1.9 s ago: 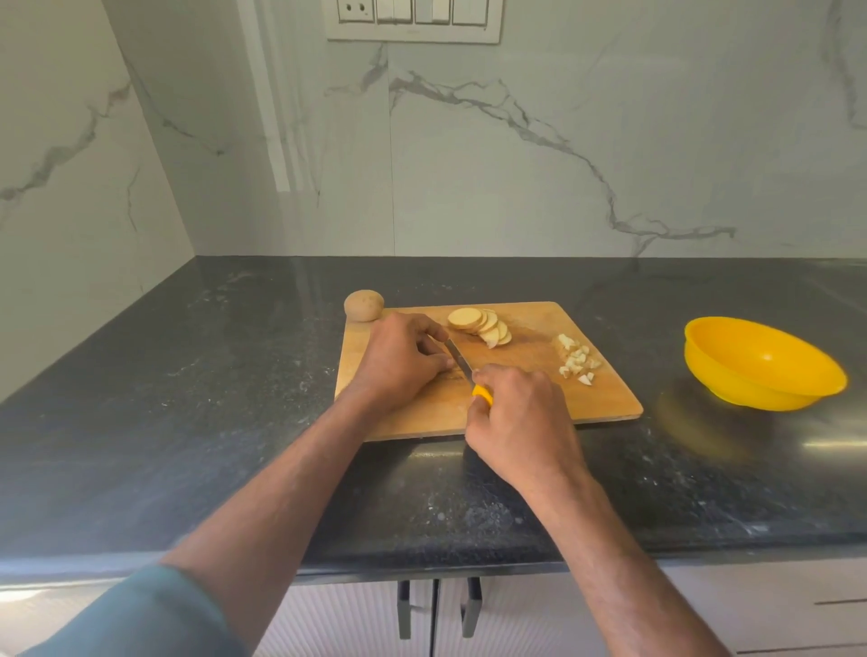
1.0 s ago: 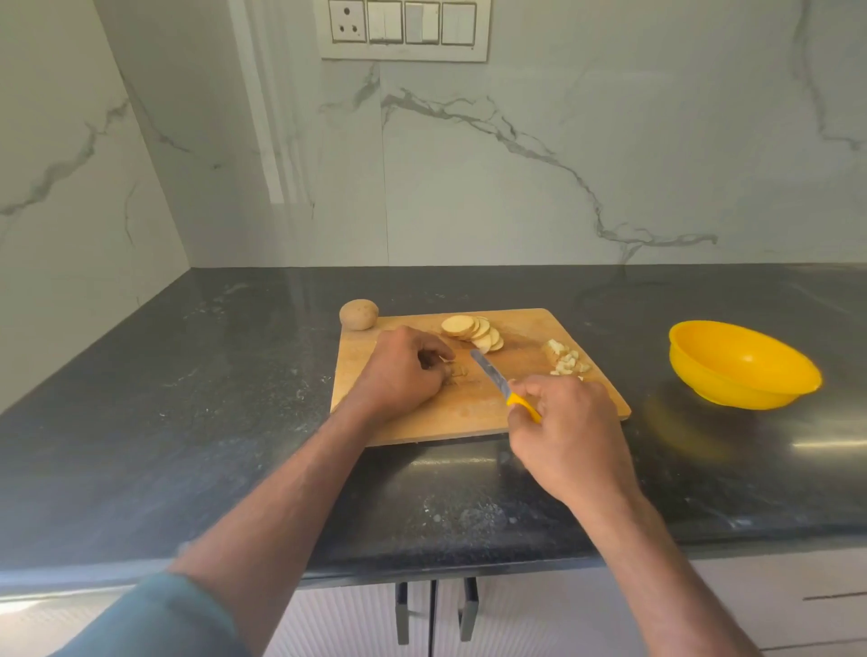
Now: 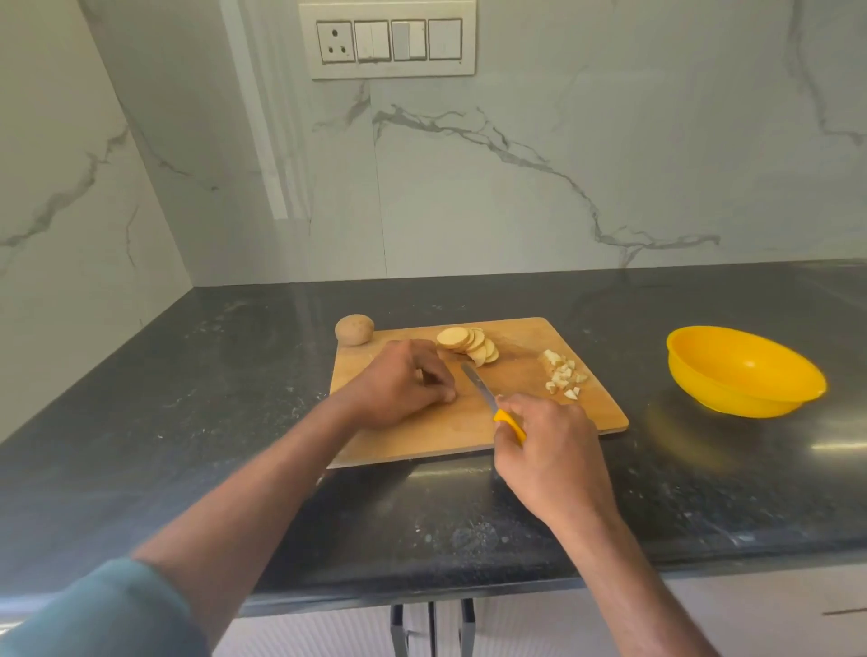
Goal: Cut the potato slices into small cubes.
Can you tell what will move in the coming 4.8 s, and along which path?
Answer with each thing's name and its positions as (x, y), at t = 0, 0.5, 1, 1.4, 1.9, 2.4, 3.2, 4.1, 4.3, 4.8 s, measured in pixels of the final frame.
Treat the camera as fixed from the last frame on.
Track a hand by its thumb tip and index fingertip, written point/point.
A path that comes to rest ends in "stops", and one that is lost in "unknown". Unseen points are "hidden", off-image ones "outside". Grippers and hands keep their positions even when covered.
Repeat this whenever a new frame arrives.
yellow-handled knife: (493, 404) (472, 405) (459, 396) (451, 395) (450, 393) (454, 414) (454, 405) (443, 402) (446, 411) (480, 417)
left hand: (452, 394)/(454, 393) (447, 391)/(436, 379) (445, 383)/(436, 380) (443, 381)/(439, 377) (437, 386)/(439, 391) (437, 387)/(436, 394) (432, 387)/(434, 390) (427, 389)/(433, 393) (431, 385)/(433, 387) (431, 380)/(432, 381)
right hand: (501, 417)/(493, 402) (479, 419)/(469, 393) (462, 405)/(457, 378) (451, 405)/(450, 381) (451, 409)/(448, 398) (463, 434)/(453, 421) (458, 420)/(453, 403) (447, 413)/(441, 399) (457, 431)/(447, 420) (491, 436)/(486, 425)

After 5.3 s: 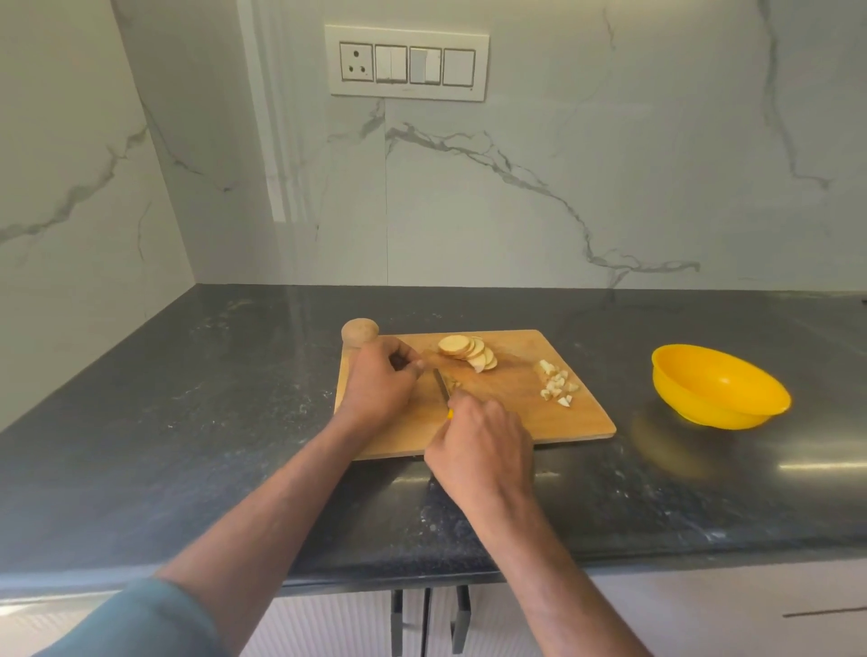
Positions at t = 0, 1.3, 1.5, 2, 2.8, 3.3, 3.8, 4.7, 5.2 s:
yellow-handled knife: (447, 401) (527, 374) (527, 375) (521, 378) (511, 399) (491, 419) (473, 392) (459, 396) (455, 405)
round potato slice: (454, 344) (455, 344) (453, 345) (456, 356) (439, 397) (439, 398) (435, 392) stops
left hand: (420, 361)/(418, 365) (466, 358)/(445, 336) (463, 364)/(444, 337) (456, 378)/(456, 344) (446, 410)/(443, 377) (445, 410)/(441, 375) (428, 401)/(432, 360) (437, 394)/(454, 361) (440, 395)/(456, 379)
right hand: (454, 414)/(452, 395) (524, 394)/(527, 376) (521, 391)/(526, 372) (519, 395)/(520, 376) (512, 423)/(508, 391) (501, 430)/(491, 410) (478, 406)/(474, 368) (468, 409)/(459, 370) (462, 420)/(454, 383)

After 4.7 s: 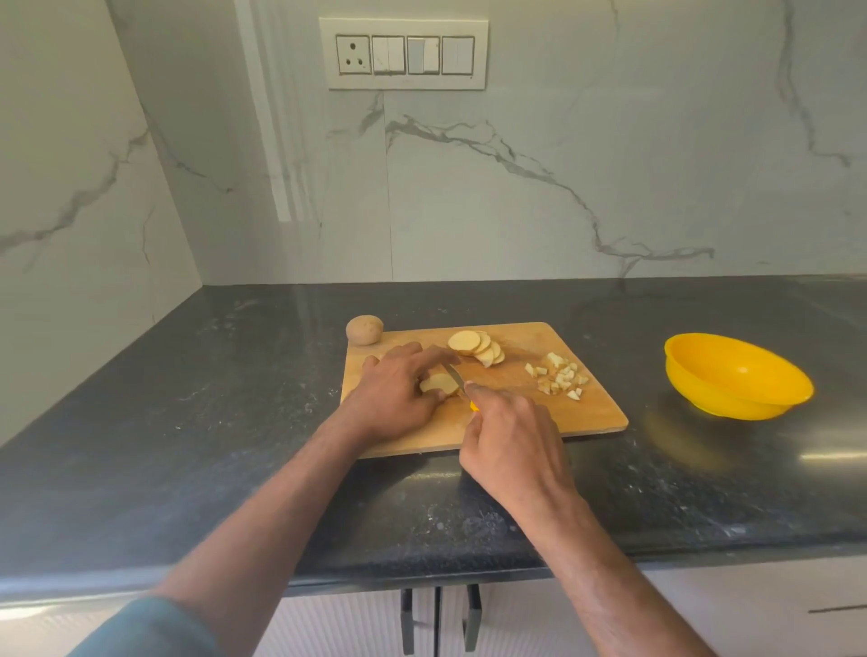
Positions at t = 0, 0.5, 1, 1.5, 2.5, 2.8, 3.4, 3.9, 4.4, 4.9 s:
yellow-handled knife: (465, 392) (461, 400) (485, 418) (466, 384) (487, 413) (456, 386) (449, 392) (464, 416) (478, 397) (444, 390)
left hand: (443, 390)/(460, 356) (446, 391)/(463, 375) (446, 388)/(462, 377) (446, 391)/(452, 346) (448, 388)/(456, 359) (447, 390)/(441, 344) (445, 388)/(450, 366) (448, 388)/(454, 373) (445, 388)/(437, 362) (442, 389)/(433, 361)
right hand: (474, 405)/(464, 365) (468, 416)/(460, 378) (501, 442)/(483, 401) (473, 401)/(462, 367) (503, 441)/(483, 407) (463, 407)/(454, 373) (456, 411)/(445, 380) (475, 442)/(460, 412) (491, 416)/(475, 388) (454, 414)/(446, 380)

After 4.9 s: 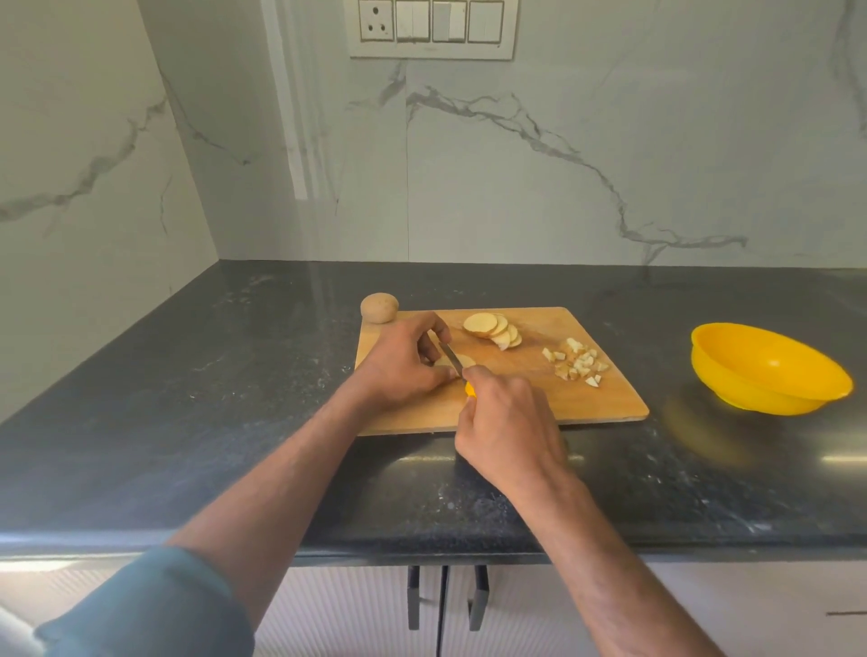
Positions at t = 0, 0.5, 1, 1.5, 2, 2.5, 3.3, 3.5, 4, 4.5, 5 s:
yellow-handled knife: (459, 370) (467, 388) (479, 377) (457, 372) (458, 384) (499, 390) (450, 375) (450, 375) (455, 390) (531, 366) (524, 372)
left hand: (456, 369)/(448, 341) (455, 368)/(461, 354) (438, 368)/(445, 339) (442, 368)/(448, 332) (440, 368)/(453, 358) (442, 367)/(451, 348) (431, 367)/(435, 344) (434, 367)/(440, 344) (435, 364)/(444, 346) (454, 362)/(463, 340) (487, 367)/(487, 361)
right hand: (468, 394)/(462, 360) (481, 413)/(467, 384) (490, 401)/(477, 366) (466, 393)/(458, 362) (474, 404)/(459, 380) (508, 418)/(494, 383) (463, 395)/(450, 359) (458, 395)/(450, 361) (471, 416)/(457, 394) (539, 386)/(530, 353) (531, 395)/(523, 361)

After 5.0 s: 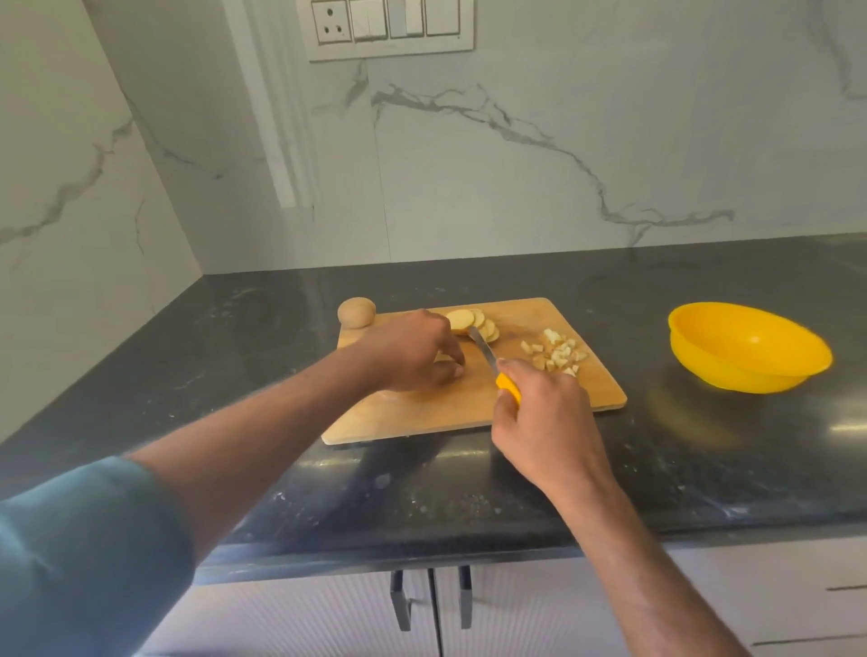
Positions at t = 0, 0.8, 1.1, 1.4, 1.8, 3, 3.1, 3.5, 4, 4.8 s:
yellow-handled knife: (496, 368) (491, 371) (488, 371) (488, 372) (483, 378) (464, 374) (460, 374) (454, 375) (488, 386) (485, 391)
left hand: (463, 365)/(465, 358) (401, 375)/(451, 356) (414, 374)/(455, 353) (427, 378)/(449, 350) (466, 376)/(426, 371) (456, 373)/(432, 371) (456, 373)/(425, 373) (452, 372)/(419, 380) (455, 370)/(436, 356) (454, 373)/(429, 371)
right hand: (504, 391)/(494, 357) (496, 394)/(491, 356) (491, 395)/(487, 356) (491, 394)/(486, 355) (489, 398)/(479, 364) (469, 390)/(462, 354) (464, 387)/(458, 351) (461, 395)/(450, 368) (500, 410)/(486, 385) (493, 412)/(482, 380)

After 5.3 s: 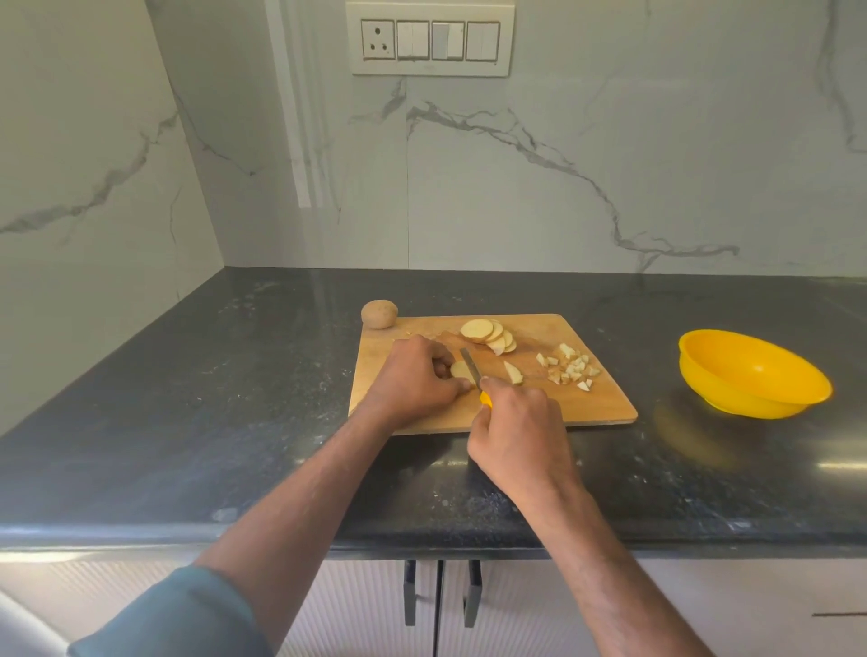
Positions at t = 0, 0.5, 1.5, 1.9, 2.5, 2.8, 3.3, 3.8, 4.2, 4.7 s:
yellow-handled knife: (478, 383) (474, 380) (478, 388) (482, 392) (510, 389) (508, 389) (499, 385) (472, 379) stops
left hand: (469, 379)/(444, 384) (468, 376)/(446, 374) (468, 374)/(447, 376) (467, 373)/(455, 377) (470, 372)/(457, 367) (470, 373)/(456, 376) (469, 374)/(456, 372) (462, 373)/(451, 370) (454, 373)/(450, 372) (451, 371)/(449, 369)
right hand: (482, 399)/(476, 376) (473, 401)/(469, 376) (479, 416)/(475, 393) (484, 421)/(479, 391) (502, 417)/(505, 393) (505, 413)/(506, 397) (500, 413)/(501, 382) (476, 391)/(471, 369) (474, 392)/(467, 368) (470, 402)/(465, 379)

